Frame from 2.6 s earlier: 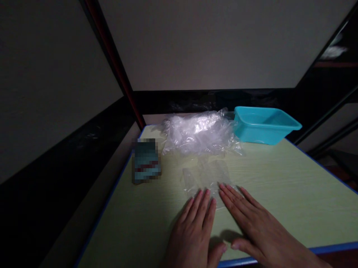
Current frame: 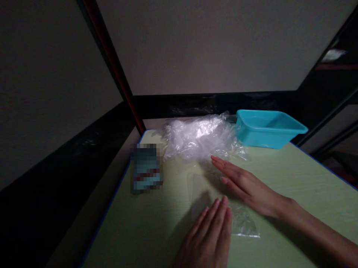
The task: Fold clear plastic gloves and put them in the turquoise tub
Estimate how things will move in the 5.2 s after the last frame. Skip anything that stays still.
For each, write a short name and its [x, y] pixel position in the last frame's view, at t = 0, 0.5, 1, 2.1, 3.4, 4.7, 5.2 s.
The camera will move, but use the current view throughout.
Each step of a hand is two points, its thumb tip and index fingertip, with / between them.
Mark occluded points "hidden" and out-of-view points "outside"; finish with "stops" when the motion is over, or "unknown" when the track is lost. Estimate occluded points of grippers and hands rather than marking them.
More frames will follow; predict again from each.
clear plastic glove: [219, 195] [214, 202] [220, 205] [220, 201] [219, 196] [221, 218] [222, 217]
left hand: [226, 242]/[235, 212] [218, 264]/[208, 205] [201, 246]/[209, 212] [195, 223]/[204, 225] [184, 202]/[183, 187] [192, 213]/[198, 200] [229, 229]/[214, 185]
right hand: [222, 181]/[209, 162] [222, 218]/[214, 186] [253, 222]/[236, 204] [262, 231]/[249, 228] [243, 183]/[250, 185] [250, 240]/[221, 179] [224, 227]/[213, 180]

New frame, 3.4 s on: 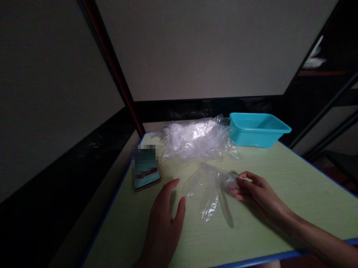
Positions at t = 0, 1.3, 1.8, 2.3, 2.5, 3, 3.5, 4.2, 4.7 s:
clear plastic glove: [211, 190] [213, 210] [214, 209] [213, 207] [213, 208] [217, 208] [216, 208] [212, 209] [213, 209]
left hand: [180, 195]/[179, 182] [187, 205]/[192, 194] [220, 219]/[206, 180] [221, 225]/[203, 180] [218, 229]/[202, 182] [217, 227]/[202, 180] [215, 227]/[201, 181] [203, 230]/[192, 182] [202, 226]/[192, 181]
right hand: [233, 178]/[239, 180] [239, 229]/[215, 176] [216, 218]/[207, 177] [217, 221]/[208, 179] [217, 223]/[208, 180] [238, 228]/[215, 179] [242, 234]/[216, 179] stops

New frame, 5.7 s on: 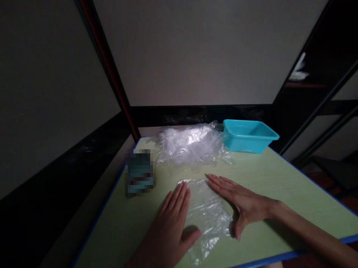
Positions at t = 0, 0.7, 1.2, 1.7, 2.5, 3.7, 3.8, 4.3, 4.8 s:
clear plastic glove: [206, 215] [203, 212] [204, 213] [203, 211] [203, 212] [199, 203] [199, 203] [198, 200] [195, 192]
left hand: [193, 228]/[192, 191] [178, 223]/[192, 217] [180, 223]/[193, 218] [181, 226]/[195, 221] [180, 226]/[194, 220] [173, 212]/[180, 200] [172, 210]/[178, 198] [168, 203]/[172, 191] [167, 197]/[167, 180]
right hand: [235, 240]/[208, 182] [242, 239]/[224, 211] [261, 240]/[246, 246] [252, 239]/[241, 243] [234, 218]/[221, 211] [230, 209]/[219, 206] [231, 209]/[220, 207] [225, 199]/[219, 203] [213, 183]/[218, 192]

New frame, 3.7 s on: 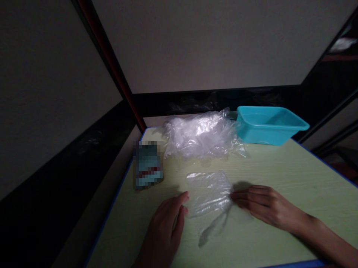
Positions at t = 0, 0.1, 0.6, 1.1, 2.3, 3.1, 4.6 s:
clear plastic glove: [211, 201] [210, 200] [209, 196] [205, 188] [205, 184] [209, 190] [203, 184]
left hand: [183, 209]/[190, 197] [182, 207]/[187, 195] [177, 199]/[181, 186] [176, 192]/[175, 174] [188, 199]/[178, 169] [216, 213]/[217, 184] unknown
right hand: [245, 208]/[233, 204] [247, 209]/[233, 205] [240, 198]/[232, 200] [225, 178]/[230, 188] [229, 180]/[224, 171] [244, 205]/[236, 201] [231, 208]/[225, 189]

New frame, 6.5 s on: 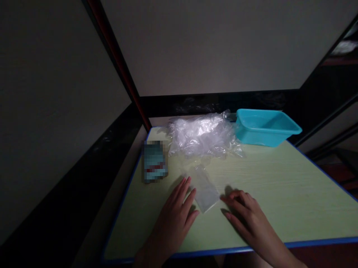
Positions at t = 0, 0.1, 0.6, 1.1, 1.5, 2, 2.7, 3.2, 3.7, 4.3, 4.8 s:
left hand: [193, 208]/[198, 192] [193, 211]/[197, 194] [209, 242]/[213, 204] [215, 248]/[217, 209] [214, 251]/[218, 211] [211, 246]/[219, 213] [210, 248]/[221, 215] [205, 243]/[214, 213] [190, 234]/[200, 215] [182, 223]/[192, 218] [193, 219]/[201, 220]
right hand: [227, 213]/[220, 199] [225, 226]/[217, 210] [221, 239]/[215, 214] [222, 236]/[215, 213] [222, 235]/[215, 213] [223, 232]/[216, 211] [220, 235]/[212, 208] [221, 233]/[214, 209] [222, 231]/[214, 209] [226, 232]/[217, 213] [224, 216]/[225, 226]

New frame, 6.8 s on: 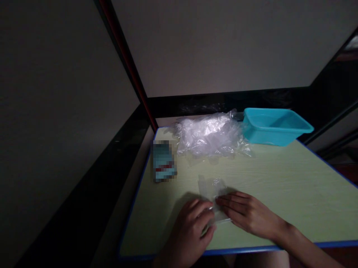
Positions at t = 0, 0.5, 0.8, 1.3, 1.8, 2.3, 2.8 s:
clear plastic glove: [213, 198] [212, 191] stops
left hand: [208, 225]/[217, 222] [205, 203]/[206, 193] [202, 197]/[194, 175] [199, 194]/[188, 171] [201, 195]/[190, 172] [200, 195]/[188, 172] [199, 194]/[187, 172]
right hand: [227, 214]/[220, 212] [222, 191]/[224, 200] [219, 184]/[220, 192] [221, 185]/[221, 182] stops

